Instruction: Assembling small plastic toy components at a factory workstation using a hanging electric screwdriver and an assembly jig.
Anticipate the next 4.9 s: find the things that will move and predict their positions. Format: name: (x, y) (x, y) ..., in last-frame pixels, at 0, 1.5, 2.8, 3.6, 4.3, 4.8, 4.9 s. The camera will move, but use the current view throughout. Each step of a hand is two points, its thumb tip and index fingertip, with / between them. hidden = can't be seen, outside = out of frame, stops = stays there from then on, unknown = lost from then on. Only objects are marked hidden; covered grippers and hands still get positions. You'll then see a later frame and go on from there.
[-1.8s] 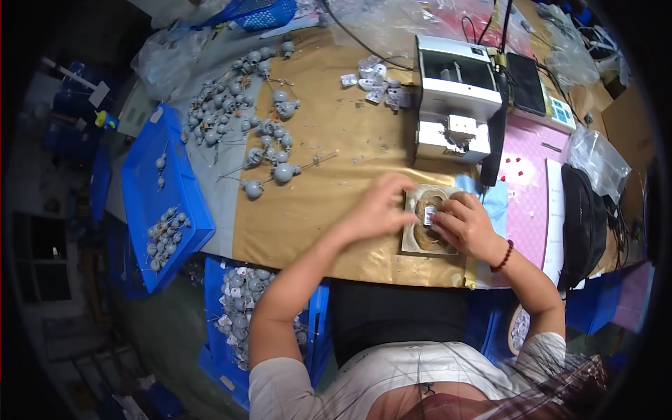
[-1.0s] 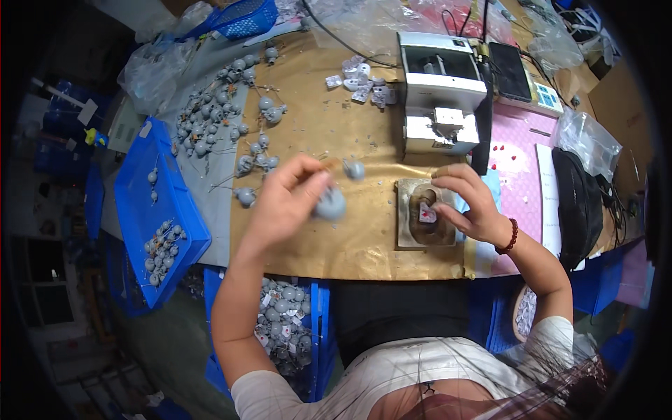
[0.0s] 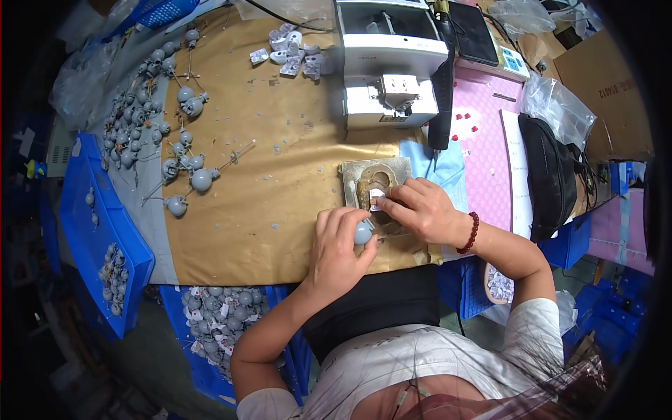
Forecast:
black electric screwdriver: (442, 92) (442, 92) (442, 92) (442, 92) (440, 21) (434, 95) (438, 99)
gray toy figure with cord: (361, 231) (365, 223) (390, 186) (381, 182) (385, 180) hidden hidden
left hand: (370, 239)/(365, 216) (377, 220)/(366, 204) (369, 219)/(374, 199) (378, 201)/(378, 179) (377, 202)/(377, 181) (375, 202)/(374, 183) (375, 202)/(370, 187)
right hand: (396, 218)/(380, 203) (395, 213)/(381, 196) (395, 194)/(386, 171) (429, 119)/(446, 86) (390, 27)/outside (378, 151)/(395, 76) (378, 156)/(396, 84)

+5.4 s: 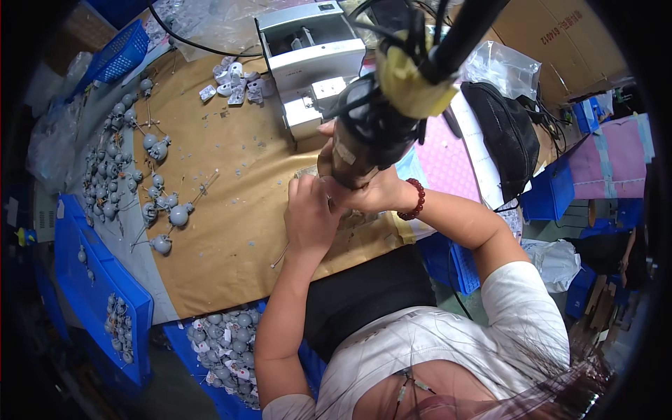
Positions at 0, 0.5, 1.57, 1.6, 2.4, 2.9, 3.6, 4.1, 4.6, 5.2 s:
black electric screwdriver: (370, 131) (377, 74) (374, 82) stops
gray toy figure with cord: hidden (333, 182) (339, 185) (340, 184) (266, 412) hidden hidden hidden hidden hidden
gray toy figure with cord: (178, 215) (178, 215) (178, 215) (178, 215) (178, 215) (178, 215) (178, 215) (178, 215) (173, 222) (215, 241)
gray toy figure with cord: (162, 245) (162, 245) (162, 245) (162, 245) (162, 245) (162, 245) (162, 245) (162, 245) (182, 223) (221, 187)
small white plastic shell: hidden hidden hidden hidden hidden hidden (260, 132) (332, 190) stops
left hand: (338, 198)/(328, 188) (333, 196)/(324, 173) (339, 199)/(331, 182) (340, 198)/(331, 181) (253, 411)/(244, 413) (213, 230)/(205, 219) (272, 135)/(259, 122) (304, 197)/(287, 166) (184, 231)/(166, 209) (227, 258)/(206, 222)
right hand: (322, 187)/(319, 131) (339, 124)/(344, 86) (334, 156)/(336, 157) (334, 155)/(336, 156) (401, 115)/(394, 107) (413, 124)/(399, 118) (408, 132)/(408, 125) (346, 201)/(344, 191) (350, 185)/(340, 170) (334, 199)/(314, 176)

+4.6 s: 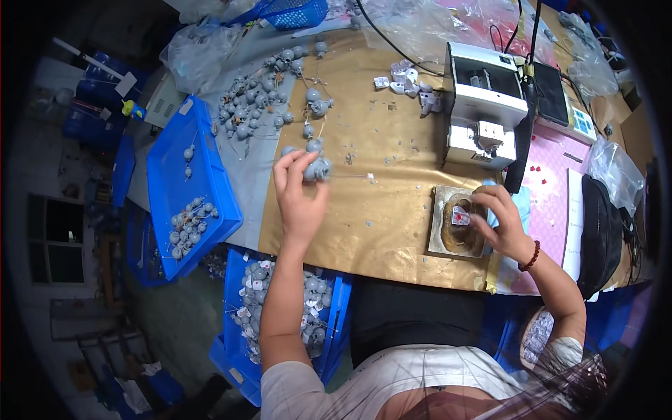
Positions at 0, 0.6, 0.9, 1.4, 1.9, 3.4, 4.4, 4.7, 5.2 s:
gray toy figure with cord: (317, 168) (365, 200) (416, 242) (433, 252) (439, 252) (481, 232) (471, 214) (467, 211) (465, 207)
gray toy figure with cord: (316, 174) (373, 164) stops
left hand: (321, 181)/(318, 155) (366, 219)/(373, 181) (414, 268)/(432, 241) (434, 259)/(444, 248) (447, 254)/(454, 242) (443, 241)/(460, 218) stops
right hand: (473, 219)/(473, 201) (466, 220)/(465, 194) (450, 256)/(434, 223) (473, 227)/(463, 221) (471, 231)/(464, 222) (510, 227)/(510, 206) (472, 222)/(470, 204) (463, 218)/(474, 203) (461, 217)/(476, 194)

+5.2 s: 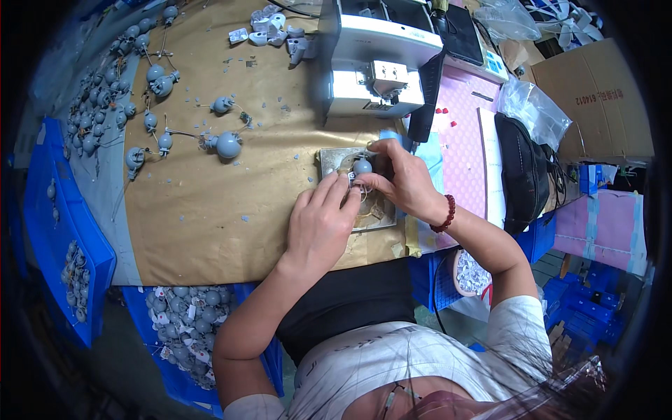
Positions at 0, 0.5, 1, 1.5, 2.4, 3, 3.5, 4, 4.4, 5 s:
black electric screwdriver: (428, 86) (428, 86) (536, 69) (414, 30) (467, 116) (469, 149) (442, 78) (428, 84) stops
gray toy figure with cord: (361, 169) (361, 169) (361, 173) (362, 171) (358, 175) (358, 176) (365, 171) (364, 174) (363, 173) (161, 306)
small white plastic shell: (351, 178) (364, 184) (365, 185) (365, 184) hidden hidden (362, 185) (361, 186) (360, 185) (173, 315)
left hand: (346, 211)/(355, 190) (352, 192)/(355, 171) (353, 193)/(355, 171) (355, 190)/(354, 168) (354, 189)/(356, 170) (354, 193)/(355, 172) (359, 189)/(355, 167) (355, 192)/(354, 169) (356, 190)/(353, 169) (173, 321)/(149, 300)
right hand: (358, 182)/(372, 150) (434, 94)/(457, 71) (478, 56)/(492, 29) (382, 29)/outside (380, 162)/(393, 96) (374, 181)/(388, 132) (437, 92)/(450, 72) (379, 158)/(373, 152) (374, 151)/(369, 145) (385, 146)/(373, 137)

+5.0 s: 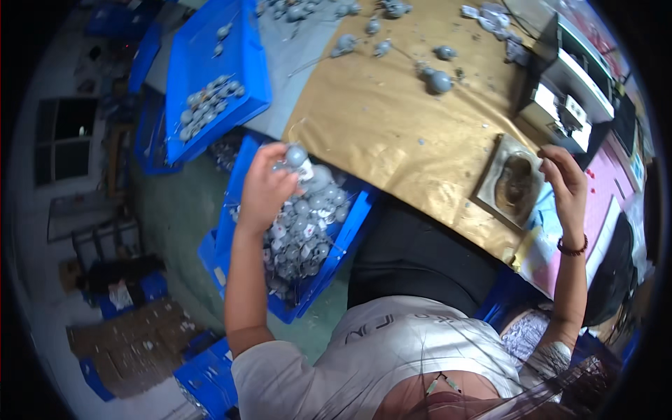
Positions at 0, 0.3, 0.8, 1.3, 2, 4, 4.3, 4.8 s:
gray toy figure with cord: (294, 160) (246, 250) hidden hidden hidden hidden hidden hidden
gray toy figure with cord: (439, 82) (439, 82) (439, 82) (439, 82) (439, 82) (492, 197) (494, 195) (498, 169)
small white plastic shell: hidden hidden hidden (513, 52) (515, 182) (514, 174) stops
left hand: (295, 178)/(288, 148) (246, 254)/(243, 240) (410, 107)/(412, 90) (510, 61)/(508, 48) (502, 188)/(512, 184) (490, 207)/(494, 182) (493, 206)/(499, 181) (500, 178)/(500, 162)
right hand: (546, 165)/(541, 153) (564, 174)/(559, 163) (588, 190)/(589, 174) (582, 177)/(582, 173) (553, 187)/(555, 180) (516, 200)/(517, 184) (516, 200)/(516, 181) (521, 195)/(520, 181)

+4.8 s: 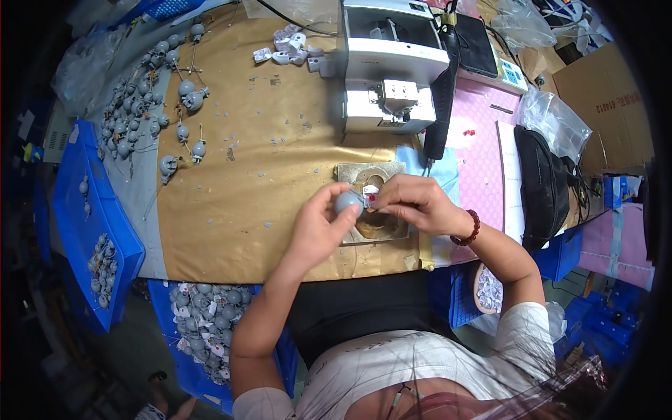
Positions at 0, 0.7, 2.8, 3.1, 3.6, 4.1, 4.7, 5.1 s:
black electric screwdriver: (442, 101) (442, 101) (442, 101) (442, 101) (442, 101) (442, 101) (506, 37) (443, 26)
gray toy figure with cord: (349, 205) (357, 205) (374, 187) stops
left hand: (356, 210)/(352, 191) (355, 222)/(370, 197) (361, 215)/(368, 202) (356, 218)/(365, 201) (360, 216)/(367, 200) (371, 206)/(374, 180) stops
right hand: (387, 210)/(376, 203) (395, 219)/(377, 200) (375, 207)/(368, 177) (378, 205)/(369, 182) (379, 199)/(361, 167) (442, 93)/(472, 67) (423, 41)/(451, 12) (390, 46)/(408, 26)

